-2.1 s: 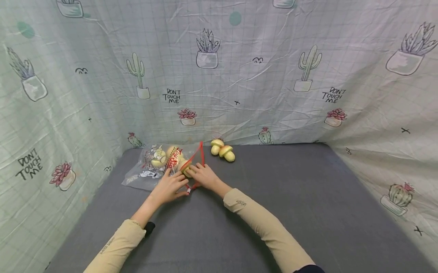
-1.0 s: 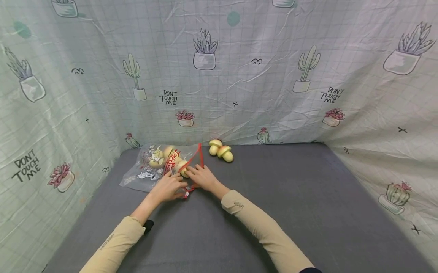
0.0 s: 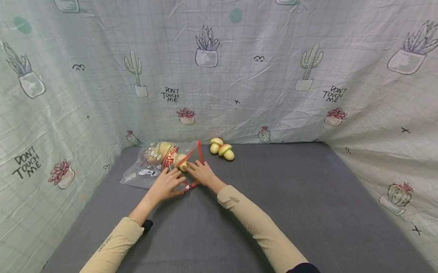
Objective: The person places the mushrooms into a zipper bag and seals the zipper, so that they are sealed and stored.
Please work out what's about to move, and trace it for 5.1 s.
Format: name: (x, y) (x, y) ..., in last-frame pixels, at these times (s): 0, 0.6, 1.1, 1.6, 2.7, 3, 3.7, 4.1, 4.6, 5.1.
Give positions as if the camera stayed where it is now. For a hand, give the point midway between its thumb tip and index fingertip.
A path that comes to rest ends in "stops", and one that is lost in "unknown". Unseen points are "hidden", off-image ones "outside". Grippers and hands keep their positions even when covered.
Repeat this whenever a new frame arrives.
right hand: (186, 177) (186, 177) (193, 174) (199, 172) (219, 157) (222, 152) (223, 153) (223, 155) stops

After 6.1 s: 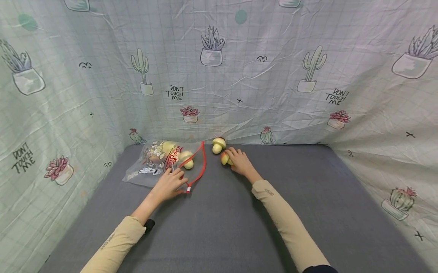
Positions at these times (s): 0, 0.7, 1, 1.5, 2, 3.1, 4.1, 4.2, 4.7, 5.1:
yellow toy mushroom: (227, 159) (224, 161) (222, 162) (217, 165) (211, 168) (196, 170) (191, 171) stops
right hand: (227, 159) (224, 162) (222, 163) (217, 166) (211, 168) (196, 170) (191, 172) (192, 173) (195, 177) (194, 179)

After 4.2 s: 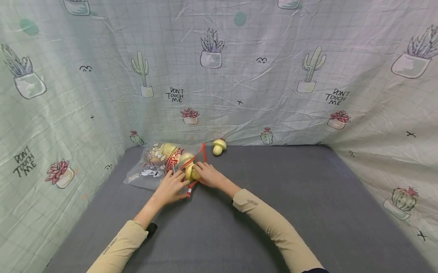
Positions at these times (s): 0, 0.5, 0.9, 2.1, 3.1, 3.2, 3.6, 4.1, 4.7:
yellow toy mushroom: (192, 173) (193, 173) (192, 173) (190, 170) (187, 168) stops

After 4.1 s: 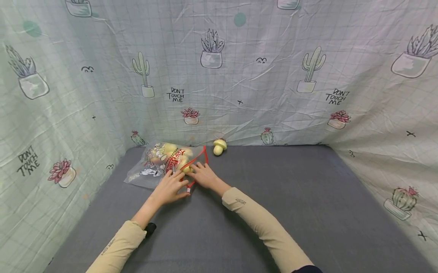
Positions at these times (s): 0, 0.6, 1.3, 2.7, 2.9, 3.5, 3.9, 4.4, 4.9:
right hand: (187, 177) (187, 176) (187, 175) (201, 169) (204, 168) (213, 161) (214, 155) (214, 150) (216, 150)

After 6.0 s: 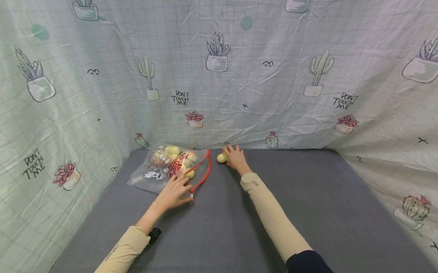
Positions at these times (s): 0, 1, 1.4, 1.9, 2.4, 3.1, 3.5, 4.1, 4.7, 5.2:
yellow toy mushroom: (225, 155) (226, 160) (226, 164) (228, 163) (229, 166) (225, 169) (223, 172) (218, 172) (209, 172) (204, 173)
right hand: (223, 156) (224, 163) (224, 166) (224, 165) (224, 169) (218, 171) (216, 174) (212, 175) (207, 175) (204, 176)

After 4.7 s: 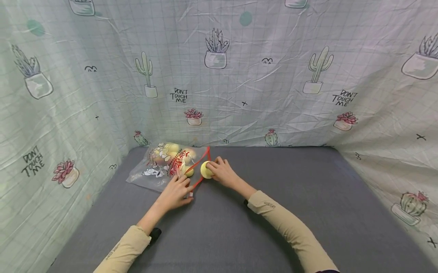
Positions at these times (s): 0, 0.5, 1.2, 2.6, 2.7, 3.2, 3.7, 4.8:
yellow toy mushroom: (208, 170) (203, 171) (198, 174) (200, 169) (200, 169) (199, 167) (198, 168) (193, 169)
right hand: (207, 173) (203, 174) (198, 176) (203, 175) (202, 174) (201, 172) (198, 175) (197, 179)

